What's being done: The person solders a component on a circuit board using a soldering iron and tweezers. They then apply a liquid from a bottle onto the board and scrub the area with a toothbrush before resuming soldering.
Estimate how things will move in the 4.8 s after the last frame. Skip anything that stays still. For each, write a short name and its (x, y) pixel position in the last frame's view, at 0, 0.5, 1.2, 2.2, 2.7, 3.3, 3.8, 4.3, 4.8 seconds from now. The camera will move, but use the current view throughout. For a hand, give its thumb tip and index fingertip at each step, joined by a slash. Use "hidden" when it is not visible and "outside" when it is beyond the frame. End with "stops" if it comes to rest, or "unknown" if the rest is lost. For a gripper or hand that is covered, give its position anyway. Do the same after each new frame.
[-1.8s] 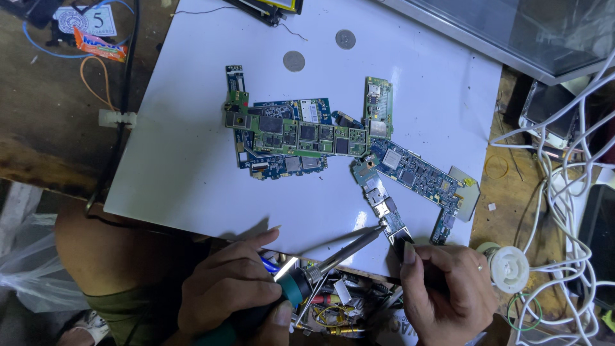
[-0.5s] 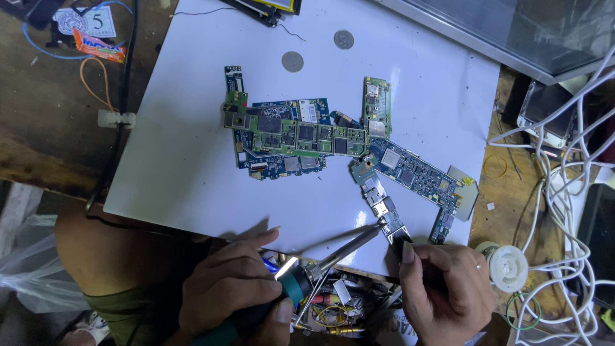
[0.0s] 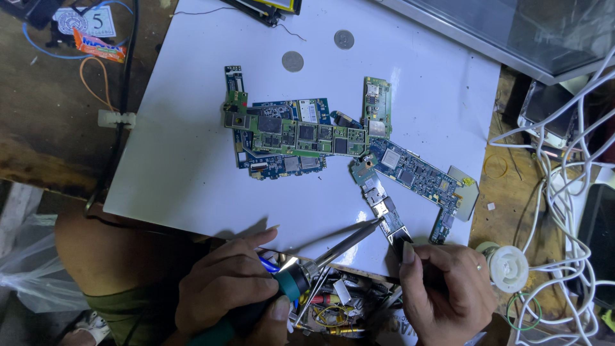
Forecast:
teal-handled soldering iron: (291, 283) (289, 285) (291, 285) (294, 287) (292, 284) (297, 287) (299, 290) (285, 290) (277, 292)
long narrow green circuit board: (387, 213) (387, 213) (388, 213) (389, 213) (388, 213) (389, 214) (387, 214) (388, 215) (389, 238)
left hand: (285, 293)/(272, 283) (284, 293)/(269, 285) (286, 295)/(270, 286) (290, 296)/(275, 287) (287, 292)/(272, 283) (293, 297)/(277, 288) (292, 300)/(277, 291) (277, 296)/(257, 283) (267, 301)/(245, 289)
right hand: (410, 250)/(419, 251) (411, 251)/(420, 252) (411, 252)/(419, 253) (412, 249)/(420, 250) (411, 251)/(419, 252) (412, 250)/(420, 251) (410, 250)/(419, 252) (414, 250)/(424, 255) (521, 262)/(524, 263)

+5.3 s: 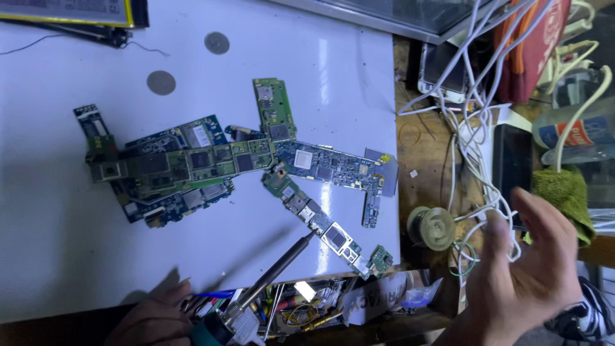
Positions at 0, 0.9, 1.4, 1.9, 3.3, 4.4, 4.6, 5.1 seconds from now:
teal-handled soldering iron: (211, 330) (213, 333) (218, 332) (223, 332) (214, 325) (217, 325) (213, 325) (181, 345)
left hand: (196, 334)/(190, 331) outside/(189, 339) outside/(196, 339) outside/(205, 340) (226, 345)/(188, 333) (232, 344)/(193, 334) (227, 342)/(187, 334) outside/(145, 345)
right hand: (496, 220)/(519, 205) (338, 260)/(359, 232) (341, 261)/(358, 236) (343, 262)/(358, 238) (341, 262)/(357, 237) (340, 260)/(356, 235) (341, 259)/(355, 235) (346, 259)/(362, 237)

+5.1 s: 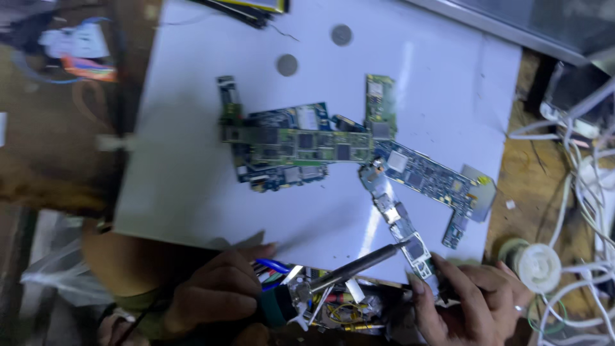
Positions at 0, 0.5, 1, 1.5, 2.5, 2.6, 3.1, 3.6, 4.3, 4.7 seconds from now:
teal-handled soldering iron: (277, 304) outside outside outside hidden hidden hidden hidden hidden hidden
plastic bottle with blue nozzle: hidden outside outside outside hidden hidden (300, 186) (320, 228) (311, 210) (290, 142)
long narrow green circuit board: (402, 229) (412, 231) (407, 221) (403, 215) (388, 209) stops
left hand: (267, 312)/(242, 291) outside outside outside outside outside (300, 209)/(303, 176) (311, 270)/(323, 224) (308, 258)/(322, 217) (317, 201)/(323, 152)
right hand: (417, 276)/(443, 260) (423, 279)/(446, 263) (419, 272)/(441, 256) (414, 267)/(436, 252) (403, 254)/(429, 241) (403, 254)/(429, 241) (405, 255)/(429, 243) (402, 254)/(427, 241) (400, 255)/(426, 242) (395, 258)/(425, 242)

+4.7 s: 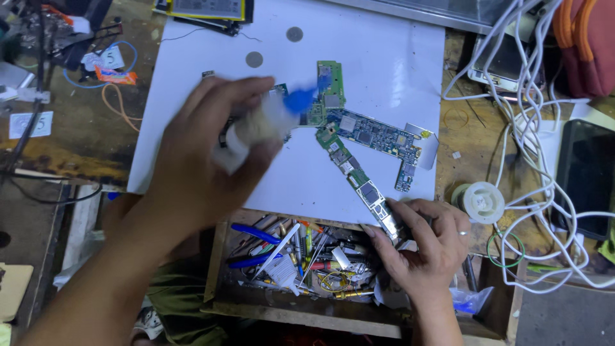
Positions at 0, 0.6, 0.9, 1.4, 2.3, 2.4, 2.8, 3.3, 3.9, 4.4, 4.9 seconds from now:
plastic bottle with blue nozzle: (266, 121) (284, 77) (281, 64) stops
yellow toothbrush: (308, 239) (308, 239) (308, 239) (308, 239) hidden hidden hidden (309, 235) (304, 255) (322, 185) (326, 195)
left hand: (273, 143)/(263, 94) (289, 100)/(260, 84) (295, 254)/(293, 231) (285, 252)/(284, 236) (298, 270)/(303, 257) (297, 275)/(295, 265) (298, 284)/(299, 272) (299, 250)/(310, 228) (294, 264)/(304, 251) (312, 212)/(319, 193) (314, 225)/(322, 205)
right hand: (373, 224)/(395, 203) (369, 227)/(390, 205) (369, 225)/(387, 203) (374, 225)/(390, 208) (372, 227)/(390, 208) (373, 227)/(391, 207) (374, 225)/(393, 205) (367, 230)/(370, 209) stops

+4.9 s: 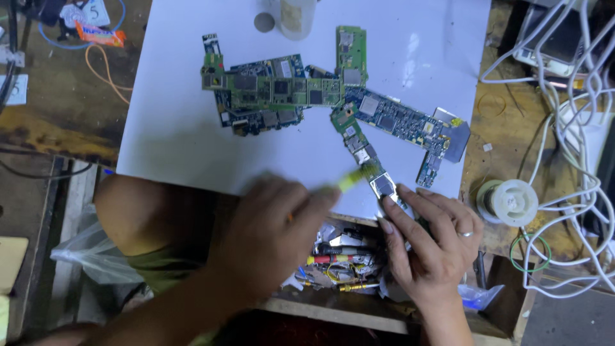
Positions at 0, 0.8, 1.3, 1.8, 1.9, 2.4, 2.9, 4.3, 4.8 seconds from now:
plastic bottle with blue nozzle: (296, 17) (296, 17) (305, 69) (305, 169) (301, 169) (300, 168) (288, 100) (305, 18) (305, 18)
yellow toothbrush: (338, 186) (214, 44) (274, 82) (275, 199) (270, 199) (272, 197) (256, 132) (348, 197) (347, 197)
left hand: (324, 220)/(334, 199) (267, 53)/(236, 25) (317, 100)/(295, 48) (273, 203)/(290, 150) (270, 204)/(288, 153) (273, 201)/(287, 149) (305, 132)/(279, 76) (334, 214)/(341, 195) (329, 222)/(339, 197)
right hand: (387, 220)/(388, 202) (387, 221)/(404, 197) (388, 221)/(400, 201) (387, 221)/(400, 201) (388, 221)/(400, 202) (388, 222)/(400, 203) (387, 221)/(398, 203) (389, 223)/(390, 203) (391, 224)/(389, 204)

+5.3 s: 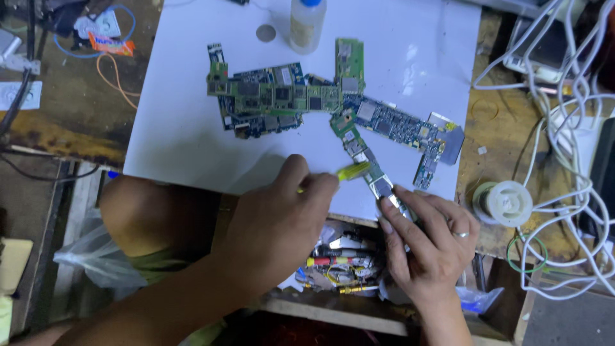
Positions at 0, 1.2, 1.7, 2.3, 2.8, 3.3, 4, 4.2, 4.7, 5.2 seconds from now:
plastic bottle with blue nozzle: (307, 23) (307, 23) (307, 23) (307, 23) (307, 23) (307, 23) (307, 23) (307, 23) (307, 23) (318, 171)
yellow toothbrush: (334, 178) (334, 187) (337, 185) (338, 189) (330, 173) (340, 185) (317, 216) (316, 264) (308, 233) (308, 233)
left hand: (324, 213)/(325, 198) (322, 196)/(329, 188) (320, 209)/(336, 182) (322, 210)/(337, 186) (320, 206)/(332, 185) (321, 209)/(338, 185) (309, 234)/(312, 214) (317, 282)/(317, 263) (300, 62)/outside (310, 188)/(329, 138)

